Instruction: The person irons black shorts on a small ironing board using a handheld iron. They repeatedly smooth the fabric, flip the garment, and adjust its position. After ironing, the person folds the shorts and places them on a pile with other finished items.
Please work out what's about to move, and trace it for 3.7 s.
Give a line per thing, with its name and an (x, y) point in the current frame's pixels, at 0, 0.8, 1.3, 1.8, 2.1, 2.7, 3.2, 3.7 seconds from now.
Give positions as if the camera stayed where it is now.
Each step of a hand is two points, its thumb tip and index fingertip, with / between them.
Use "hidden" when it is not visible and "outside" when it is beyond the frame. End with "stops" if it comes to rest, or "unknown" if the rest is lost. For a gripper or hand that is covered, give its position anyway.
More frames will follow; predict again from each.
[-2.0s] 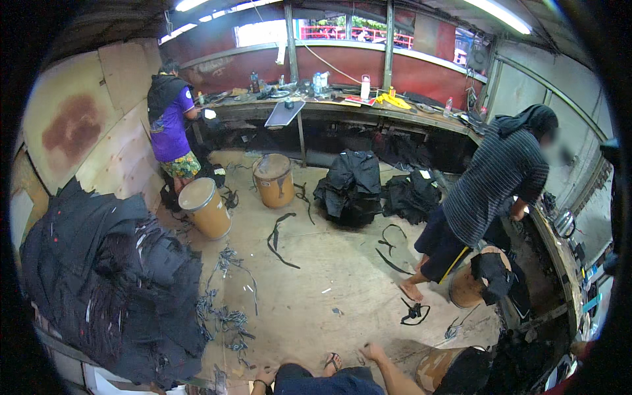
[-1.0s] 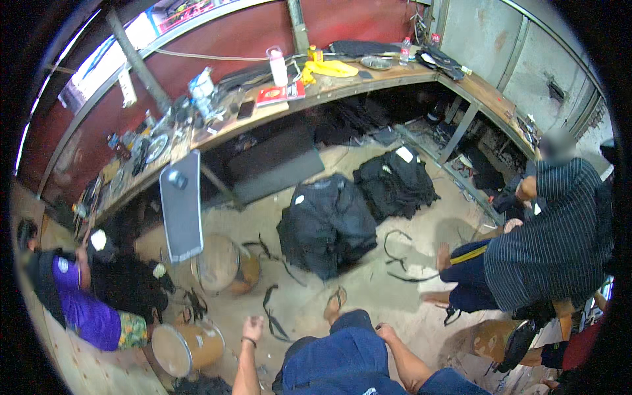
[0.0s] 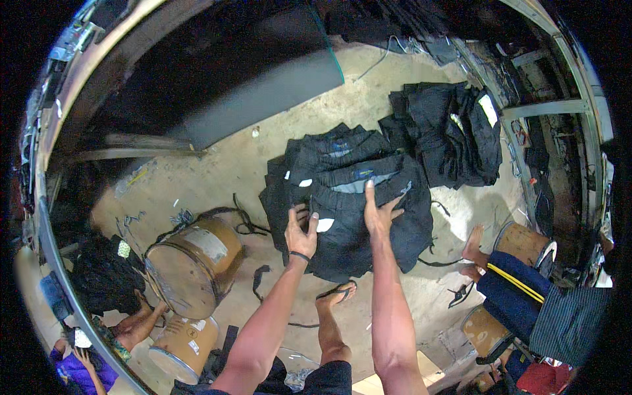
bunch of black shorts: (367, 215) (397, 272) (392, 254) (390, 273) (387, 242) (419, 251) (430, 299) (425, 355)
left hand: (315, 214)/(300, 201) (353, 235)/(335, 217) (339, 219)/(330, 206) (327, 199)/(310, 186) (361, 283)/(359, 271) (367, 265)/(370, 249) (409, 291)/(407, 269) (420, 357)/(419, 343)
right hand: (368, 183)/(405, 195) (417, 260)/(416, 257) (401, 234)/(403, 230) (402, 262)/(404, 257) (374, 245)/(390, 239) (414, 254)/(412, 250) (414, 313)/(419, 295) (409, 362)/(420, 364)

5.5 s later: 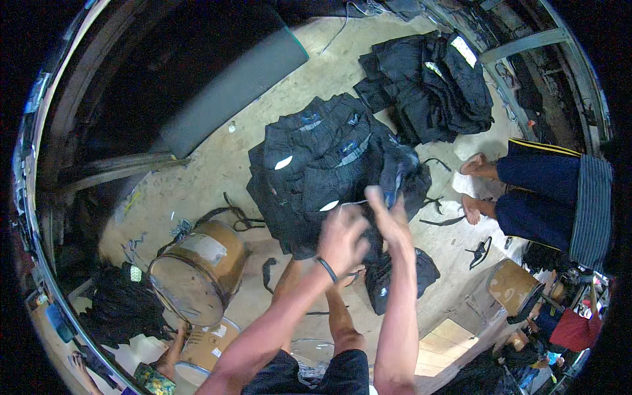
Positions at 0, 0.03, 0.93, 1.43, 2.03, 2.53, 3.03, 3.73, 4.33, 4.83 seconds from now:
bunch of black shorts: (390, 188) (386, 193) (398, 235) (420, 270) (411, 272) stops
bunch of black shorts: hidden hidden (345, 176) (345, 176) (345, 176) (345, 176) (426, 248) (370, 198) (415, 238) (375, 188)
left hand: (368, 233)/(366, 219) (371, 241)/(368, 223) (344, 214)/(338, 204) (331, 273)/(329, 260) (325, 295)/(322, 285) (319, 203)/(302, 197) (335, 189)/(318, 176) (351, 246)/(342, 239) (353, 169)/(334, 153) (347, 221)/(345, 206)
right hand: (380, 193)/(401, 190) (376, 195)/(400, 191) (399, 227)/(406, 227) (413, 305)/(415, 300) (399, 278)/(411, 287) (344, 193)/(366, 183) (443, 223)/(445, 230) (350, 192)/(370, 189) (429, 213)/(436, 213) (343, 178)/(375, 172)

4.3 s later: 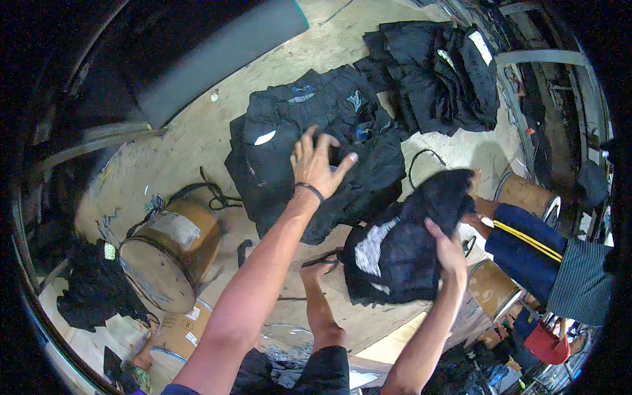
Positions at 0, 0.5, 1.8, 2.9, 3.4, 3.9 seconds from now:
bunch of black shorts: (407, 242) (370, 183) (415, 335) (393, 255) stops
bunch of black shorts: (291, 123) (291, 123) (291, 123) (291, 123) (390, 252) (351, 210)
left hand: (348, 159)/(328, 139) (337, 219)/(336, 202) (291, 291)/(289, 283) (287, 118)/(265, 108) (286, 150)/(273, 136) (299, 124)/(271, 117)
right hand: (428, 219)/(433, 218) (336, 169)/(370, 164) (414, 352)/(430, 347) (336, 161)/(342, 158) (415, 223)/(422, 230) (357, 164)/(365, 174)

